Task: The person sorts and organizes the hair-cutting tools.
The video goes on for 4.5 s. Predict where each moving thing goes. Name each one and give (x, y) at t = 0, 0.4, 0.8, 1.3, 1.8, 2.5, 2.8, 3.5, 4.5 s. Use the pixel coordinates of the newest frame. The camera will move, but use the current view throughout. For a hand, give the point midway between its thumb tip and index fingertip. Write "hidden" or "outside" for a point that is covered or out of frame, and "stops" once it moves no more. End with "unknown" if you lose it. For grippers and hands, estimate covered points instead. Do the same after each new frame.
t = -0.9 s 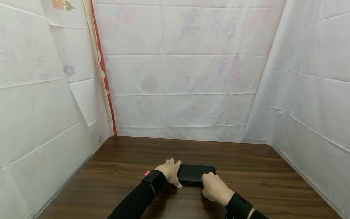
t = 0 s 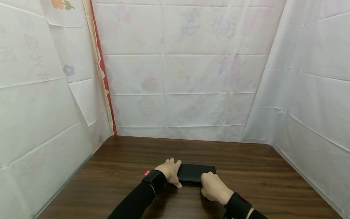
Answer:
left hand: (177, 175) (177, 175) (177, 175) (177, 175) (177, 175) (177, 175) (177, 175) (180, 179) (187, 188)
right hand: (201, 188) (201, 188) (199, 189) (198, 189) (195, 189) (191, 190) (189, 192) stops

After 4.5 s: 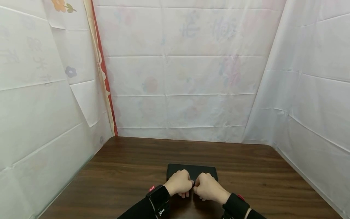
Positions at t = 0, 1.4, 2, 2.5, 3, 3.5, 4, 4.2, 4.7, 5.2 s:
right hand: (191, 194) (194, 192) (197, 175) (195, 174) (195, 176) stops

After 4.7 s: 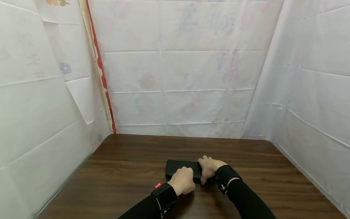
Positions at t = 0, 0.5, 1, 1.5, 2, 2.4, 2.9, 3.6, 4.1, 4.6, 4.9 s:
left hand: (186, 187) (186, 185) (186, 184) (184, 184) (183, 184) (182, 184) (182, 184) (179, 185) (178, 185) stops

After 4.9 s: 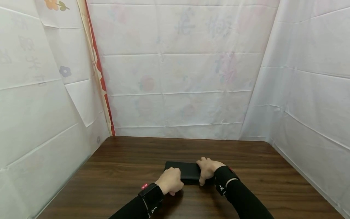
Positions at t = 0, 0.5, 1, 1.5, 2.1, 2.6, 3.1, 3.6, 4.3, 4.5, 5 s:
left hand: (175, 186) (175, 186) (174, 186) (175, 187) (172, 186) (170, 186) (170, 186) (168, 185) (166, 185) stops

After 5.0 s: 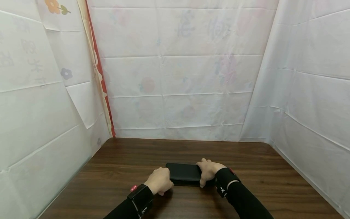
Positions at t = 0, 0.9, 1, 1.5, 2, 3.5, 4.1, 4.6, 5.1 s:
left hand: (165, 187) (164, 186) (164, 186) (163, 186) (161, 186) (158, 184) stops

